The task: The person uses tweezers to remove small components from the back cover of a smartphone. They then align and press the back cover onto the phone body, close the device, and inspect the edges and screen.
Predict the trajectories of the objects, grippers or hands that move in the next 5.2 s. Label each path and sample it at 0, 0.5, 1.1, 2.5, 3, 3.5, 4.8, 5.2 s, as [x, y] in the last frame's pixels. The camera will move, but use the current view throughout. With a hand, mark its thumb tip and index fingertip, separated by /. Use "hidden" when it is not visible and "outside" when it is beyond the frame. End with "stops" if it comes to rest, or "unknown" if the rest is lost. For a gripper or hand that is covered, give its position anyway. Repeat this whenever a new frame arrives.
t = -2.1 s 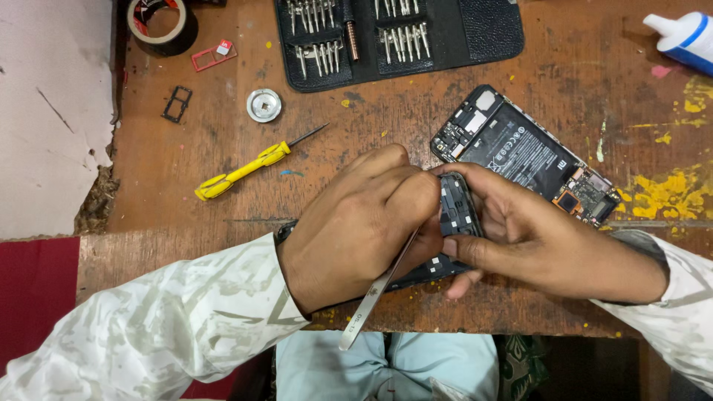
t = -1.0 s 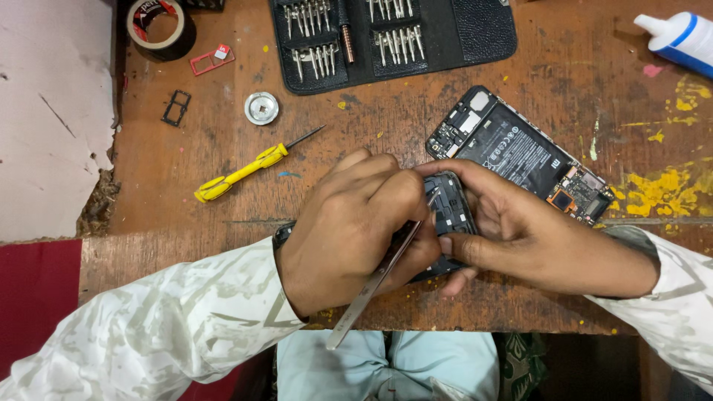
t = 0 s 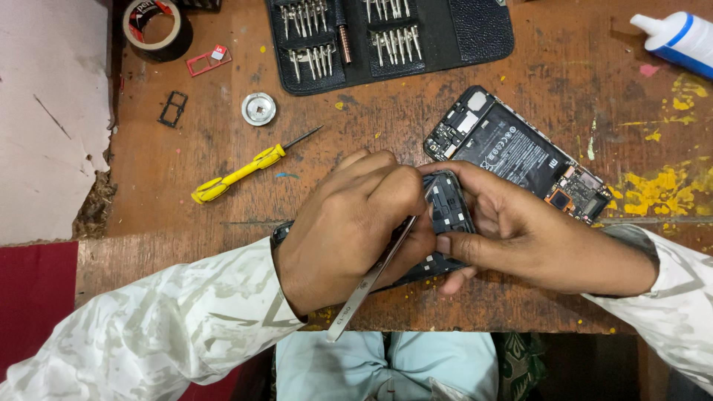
left hand: [431, 230]/[411, 215] [435, 223]/[414, 211] [432, 230]/[418, 214] [434, 225]/[418, 214] [435, 239]/[424, 223] [437, 240]/[426, 224] [435, 252]/[420, 237] [438, 242]/[425, 226]

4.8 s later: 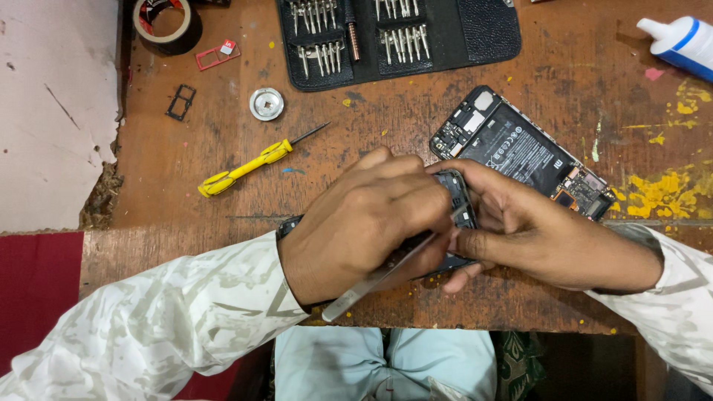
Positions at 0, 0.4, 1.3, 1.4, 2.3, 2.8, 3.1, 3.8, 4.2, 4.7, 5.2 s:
metal tweezers: [398, 262] [397, 251] [368, 248] [352, 253] [265, 229] [295, 165] [280, 153] [281, 163] [277, 164] [268, 168] [266, 170]
black phone back cover: [457, 223] [454, 226] [435, 220] [434, 217] [421, 168] [470, 148] [455, 177] [459, 182] [457, 182] stops
left hand: [440, 251]/[426, 235] [443, 241]/[432, 225] [411, 213]/[392, 202] [406, 205]/[386, 199] [340, 225]/[299, 139] [363, 118]/[367, 60] [357, 120]/[379, 77] [361, 120]/[386, 98] [359, 119]/[387, 102] [354, 117]/[384, 107] [351, 117]/[385, 111]
right hand: [452, 238]/[413, 173] [452, 240]/[414, 179] [453, 236]/[415, 176] [453, 237]/[422, 175] [504, 173]/[501, 119] [552, 157]/[545, 82] [528, 187]/[511, 93] [672, 127]/[515, 105] [688, 131]/[507, 112] [689, 134]/[495, 114] [684, 134]/[484, 117]

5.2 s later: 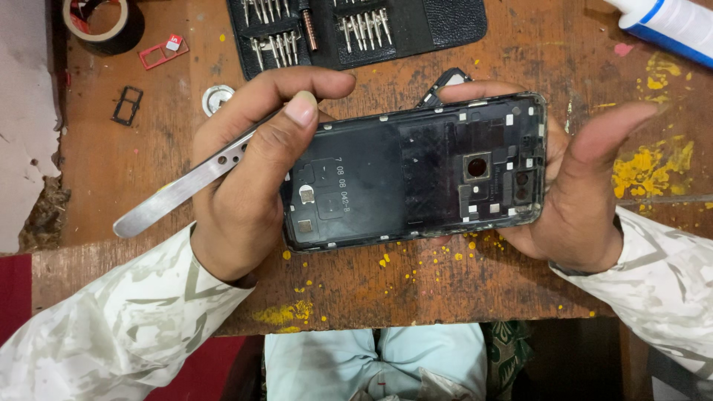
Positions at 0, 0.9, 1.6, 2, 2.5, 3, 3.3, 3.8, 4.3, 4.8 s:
metal tweezers: [214, 167] [212, 167] [222, 165] [221, 164] [284, 188] [286, 180] [300, 190] [291, 179] stops
black phone back cover: [413, 173] [412, 174] [414, 177] [414, 179] [402, 284] [410, 222] [412, 235] [414, 226] stops
left hand: [298, 108]/[338, 101] [267, 73]/[341, 93] [278, 81]/[351, 95] [278, 72]/[343, 93] [371, 140]/[380, 131] [357, 135]/[366, 105] [374, 151]/[385, 115] [356, 154]/[379, 111] stops
right hand: [632, 109]/[448, 104] [645, 90]/[441, 105] [578, 116]/[442, 116] [567, 134]/[444, 128] [460, 261]/[373, 246] [432, 236]/[389, 189] [432, 207]/[390, 193] [434, 195]/[389, 178] [436, 194]/[390, 180] [433, 196]/[388, 185]

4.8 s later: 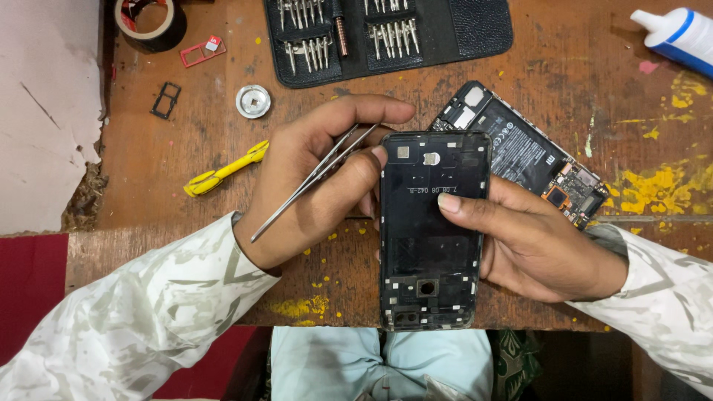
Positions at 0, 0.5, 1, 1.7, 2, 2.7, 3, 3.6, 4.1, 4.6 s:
metal tweezers: [313, 177] [308, 192] [339, 201] [411, 231] [373, 248] [375, 239] [380, 237] stops
black phone back cover: [432, 231] [433, 231] [432, 235] [424, 264] [420, 263] [423, 263] [422, 263] stops
left hand: [378, 157]/[404, 115] [370, 130]/[387, 114] [379, 147]/[358, 167] [464, 207]/[464, 180] [421, 240]/[401, 219] [432, 225]/[412, 208] stops
right hand: [453, 200]/[408, 188] [456, 203]/[414, 191] [453, 203]/[411, 189] [451, 224]/[431, 144] [448, 215]/[425, 152] [450, 219]/[418, 176] [450, 216]/[414, 173] [445, 214]/[416, 166] [450, 215]/[423, 169] [445, 216]/[416, 170]

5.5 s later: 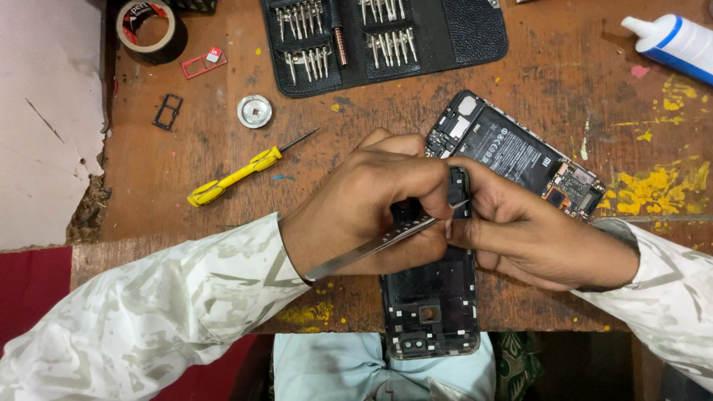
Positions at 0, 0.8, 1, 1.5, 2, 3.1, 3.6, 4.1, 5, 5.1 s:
metal tweezers: [390, 238] [388, 220] [390, 231] [391, 235] [390, 236] [360, 187] [360, 193] [377, 181] [386, 170] [386, 170]
black phone back cover: [429, 268] [428, 262] [427, 264] [427, 268] [428, 268] [538, 271] [468, 305] [624, 59] [581, 36] [552, 76]
left hand: [438, 244]/[427, 226] [439, 215]/[426, 200] [447, 223]/[429, 204] [443, 235]/[428, 217] [438, 225]/[412, 212] [397, 213]/[428, 111] [411, 189]/[432, 118] [404, 138]/[409, 119] [425, 161]/[445, 60] [436, 178]/[461, 64]
right hand: [457, 218]/[427, 174] [456, 218]/[425, 184] [454, 220]/[423, 170] [456, 221]/[422, 171] [455, 221]/[423, 165] [586, 319]/[607, 276] [491, 373]/[490, 362] [659, 143]/[676, 113] [633, 79]/[581, 73] [615, 120]/[562, 85]

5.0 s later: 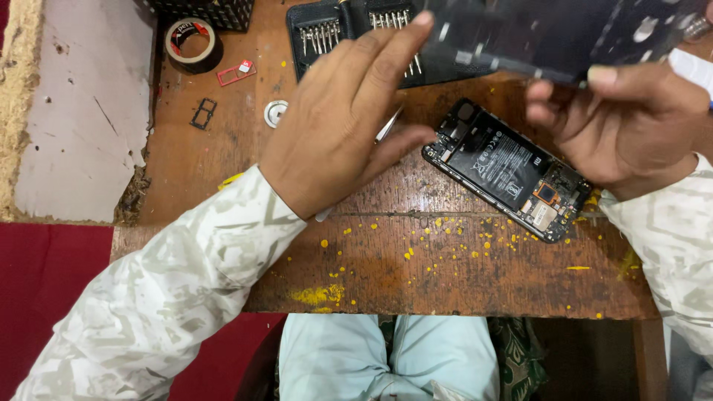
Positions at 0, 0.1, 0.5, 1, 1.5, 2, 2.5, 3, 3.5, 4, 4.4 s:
black phone back cover: [551, 33] [517, 59] [494, 119] [487, 116] [436, 138] [413, 168] [419, 183] [422, 189] [415, 174] [396, 174] [389, 179]
opened phone body with battery: [507, 169] [507, 169] [507, 169] [507, 169] [507, 169] [507, 169] [505, 157] [507, 174] [504, 140] [504, 125] [502, 125]
left hand: [413, 138]/[419, 42] [423, 151]/[429, 40] [423, 137]/[422, 37] [446, 213]/[404, 25] [453, 230]/[373, 47] [425, 242]/[382, 64] [427, 264]/[415, 83] [433, 269]/[417, 86] [419, 243]/[402, 69] [398, 188]/[402, 58] [389, 180]/[415, 65]
right hand: [600, 68]/[555, 66] [582, 100]/[536, 74] [582, 67]/[584, 62] [574, 71]/[583, 62] [536, 100]/[531, 65] [496, 203]/[533, 109] [487, 201]/[510, 113] [489, 214]/[512, 139] [502, 120]/[492, 96] [507, 98]/[497, 72] [520, 85]/[502, 73]

